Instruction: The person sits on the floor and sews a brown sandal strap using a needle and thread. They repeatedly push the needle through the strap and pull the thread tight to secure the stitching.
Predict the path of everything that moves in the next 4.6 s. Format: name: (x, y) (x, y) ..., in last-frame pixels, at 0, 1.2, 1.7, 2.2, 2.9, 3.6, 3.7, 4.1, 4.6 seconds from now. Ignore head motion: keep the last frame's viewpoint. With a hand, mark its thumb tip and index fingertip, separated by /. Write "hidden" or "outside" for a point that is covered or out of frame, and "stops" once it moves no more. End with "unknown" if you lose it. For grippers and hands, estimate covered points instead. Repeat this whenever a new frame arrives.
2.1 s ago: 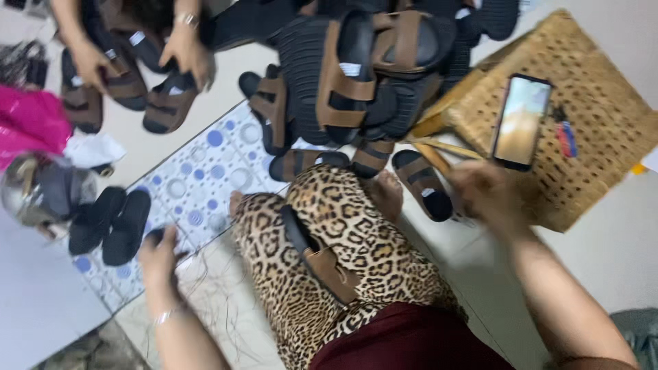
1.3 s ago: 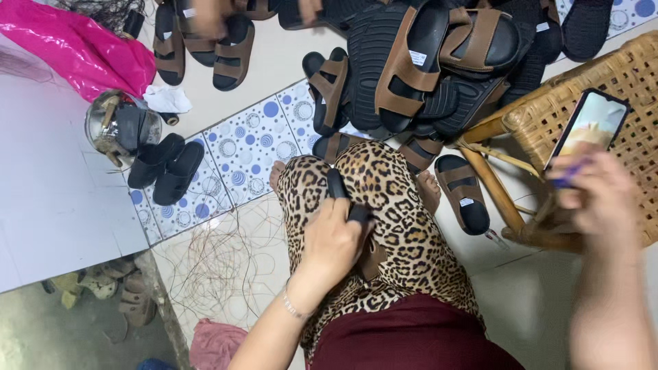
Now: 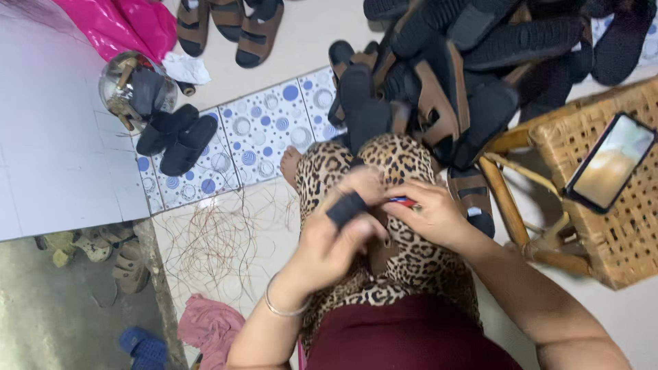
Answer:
brown strap sandal with black sole: (374, 231) (372, 216) (369, 221) (359, 227) (369, 227) (370, 224) (370, 224) (356, 205) (369, 176)
red and blue thread snips: (399, 201) hidden hidden hidden hidden hidden hidden (647, 197) (637, 210)
sewing awl needle: hidden hidden hidden (358, 223) (363, 212) (556, 88) hidden hidden hidden
brown sewing thread: hidden (363, 200) (363, 198) (333, 226) (342, 218) (357, 211) (361, 211) hidden hidden
left hand: (380, 232)/(385, 231) (348, 203)/(344, 220) (351, 202)/(347, 216) (317, 213)/(321, 233) (321, 216)/(315, 243) (287, 195)/(299, 187) (336, 186)/(333, 184) (344, 175)/(333, 174) (382, 263)/(372, 250)
right hand: (389, 204)/(384, 193) (376, 193)/(367, 187) (377, 193)/(372, 184) (376, 200)/(377, 201) (375, 188)/(381, 194) (547, 105)/(547, 97) (644, 120)/(643, 123) outside (407, 230)/(408, 193)

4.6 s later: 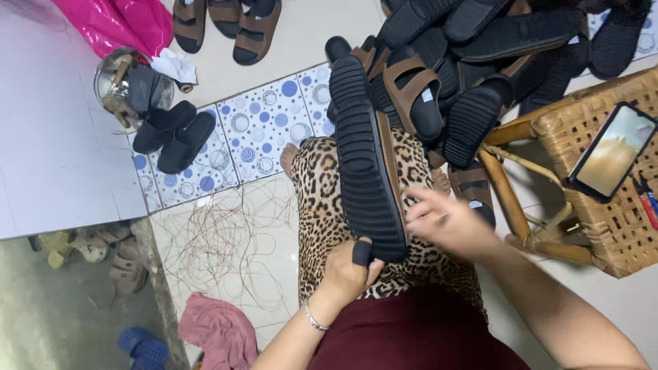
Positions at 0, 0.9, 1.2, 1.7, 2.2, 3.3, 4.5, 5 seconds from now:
brown strap sandal with black sole: (368, 170) (362, 172) (363, 173) (362, 165) (354, 156) (351, 155) (353, 163) (353, 163)
sewing awl needle: hidden hidden hidden hidden hidden (366, 212) (465, 209) hidden
brown sewing thread: hidden hidden hidden hidden hidden (323, 225) (344, 215) (461, 186)
left hand: (382, 257)/(372, 244) (370, 250)/(349, 192) (372, 251)/(352, 190) (381, 243)/(354, 187) (374, 226)/(347, 179) (279, 259)/(284, 267) (192, 231)/(191, 228) (217, 247)/(212, 232)
right hand: (408, 222)/(408, 186) (410, 247)/(382, 234) (410, 248)/(381, 235) (421, 241)/(390, 230) (381, 216)/(383, 216) (368, 222)/(363, 207) (449, 219)/(434, 205) unknown

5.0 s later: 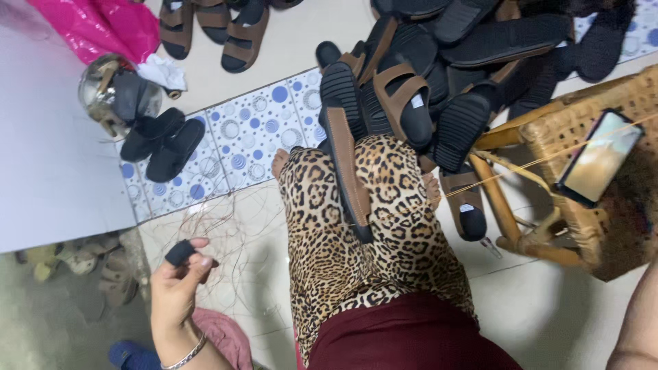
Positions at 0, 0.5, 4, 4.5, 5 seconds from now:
sewing awl needle: hidden hidden hidden (596, 115) (361, 228)
brown sewing thread: (452, 193) (464, 186) (464, 185) (341, 234) (353, 230)
left hand: (207, 259)/(203, 243) (103, 258)/(109, 257) (322, 242)/(316, 221) (308, 239)/(302, 227) (356, 249)/(331, 194)

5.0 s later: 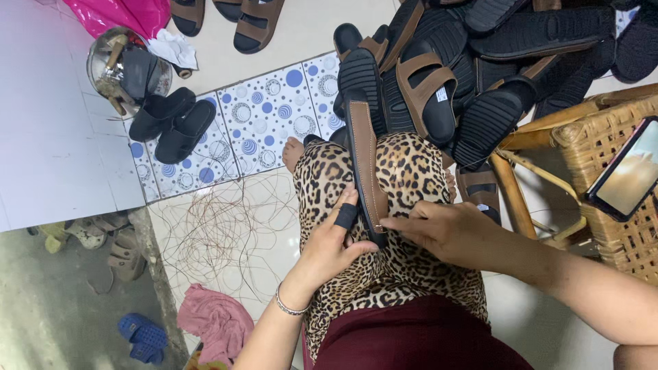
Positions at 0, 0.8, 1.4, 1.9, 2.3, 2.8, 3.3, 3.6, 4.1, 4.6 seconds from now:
sewing awl needle: (385, 226) (389, 225) (387, 219) (386, 217) (472, 179) (385, 225) (382, 222) (367, 222) (414, 213) hidden
brown sewing thread: (375, 227) hidden hidden (359, 221) (374, 221) (379, 229) (368, 225) (363, 224) (381, 222) (387, 249)
left hand: (378, 247)/(354, 188) (387, 245)/(361, 189) (390, 233)/(365, 188) (347, 245)/(348, 241) (343, 232)/(343, 216) (375, 244)/(360, 227) (383, 237)/(367, 261) (379, 244)/(368, 249) (350, 230)/(351, 216) (418, 299)/(384, 305)
right hand: (409, 230)/(386, 220) (412, 223)/(394, 221) (404, 222)/(393, 217) (392, 226)/(395, 212) (499, 190)/(462, 167) (414, 230)/(382, 218) (404, 223)/(382, 220) (383, 221)/(384, 220) (459, 216)/(419, 197) (401, 241)/(386, 243)

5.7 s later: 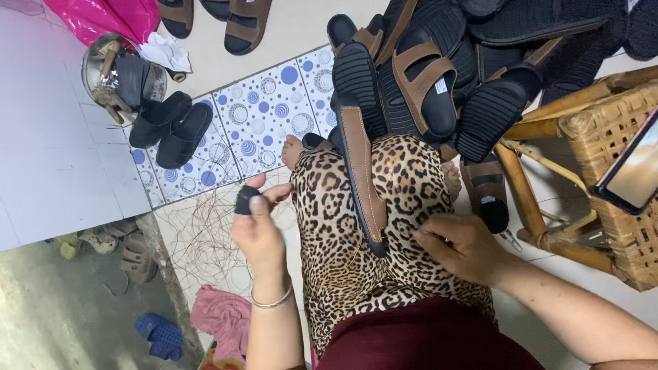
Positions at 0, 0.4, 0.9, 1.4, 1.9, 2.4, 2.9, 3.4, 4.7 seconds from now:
brown strap sandal with black sole: (362, 177) (362, 177) (361, 179) (362, 174) (361, 172) (362, 175) (361, 175) (375, 212) (368, 224)
sewing awl needle: hidden hidden (381, 233) (383, 227) (380, 227) (378, 226) (427, 210) (398, 272) (477, 210)
brown sewing thread: (360, 247) (363, 238) hidden hidden hidden (357, 229) (393, 216) (393, 261) (383, 267)
left hand: (251, 197)/(258, 176) (254, 209)/(265, 210) (374, 253)/(348, 199) (384, 252)/(360, 201) (386, 242)/(362, 203) (341, 242)/(345, 244) (407, 254)/(356, 224) (406, 287)/(377, 287) (252, 209)/(243, 217)
right hand: (417, 230)/(425, 247) (388, 211)/(389, 229) (411, 236)/(386, 222) (414, 230)/(387, 223) (404, 228)/(385, 222) (389, 232)/(386, 217) (407, 224)/(407, 223) (404, 257)/(407, 258) (449, 212)/(449, 198)

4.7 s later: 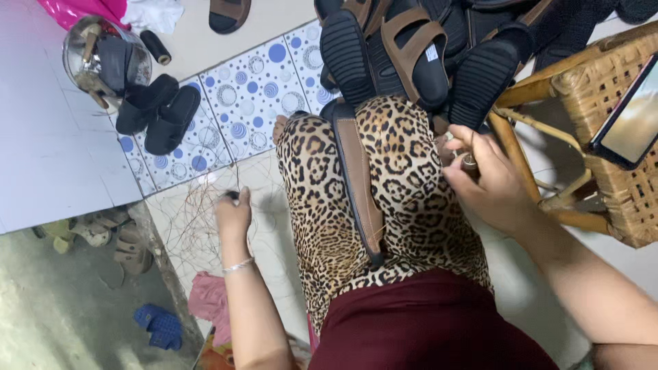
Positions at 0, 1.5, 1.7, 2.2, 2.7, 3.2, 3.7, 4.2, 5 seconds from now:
brown strap sandal with black sole: (358, 185) (363, 177) (358, 177) (358, 177) (358, 177) (358, 177) (358, 177) (358, 177) (355, 172)
sewing awl needle: (468, 162) (383, 226) (376, 226) (429, 211) (422, 201) (381, 240) hidden hidden (373, 218)
brown sewing thread: (375, 232) (360, 231) (362, 227) (388, 218) (385, 221) (355, 252) (381, 225) (347, 225) hidden
left hand: (241, 183)/(233, 193) (343, 247)/(340, 248) (360, 234)/(362, 244) (380, 262)/(366, 269) (399, 248)/(394, 262) (352, 292)/(350, 292) (336, 251)/(357, 259) (240, 161)/(251, 158) (370, 245)/(344, 190)
right hand: (439, 167)/(439, 152) (391, 233)/(380, 208) (388, 233)/(375, 213) (406, 222)/(404, 230) (397, 211)/(407, 221) (371, 246)/(360, 244) (516, 149)/(519, 140) (377, 226)/(375, 237) (403, 220)/(376, 204)

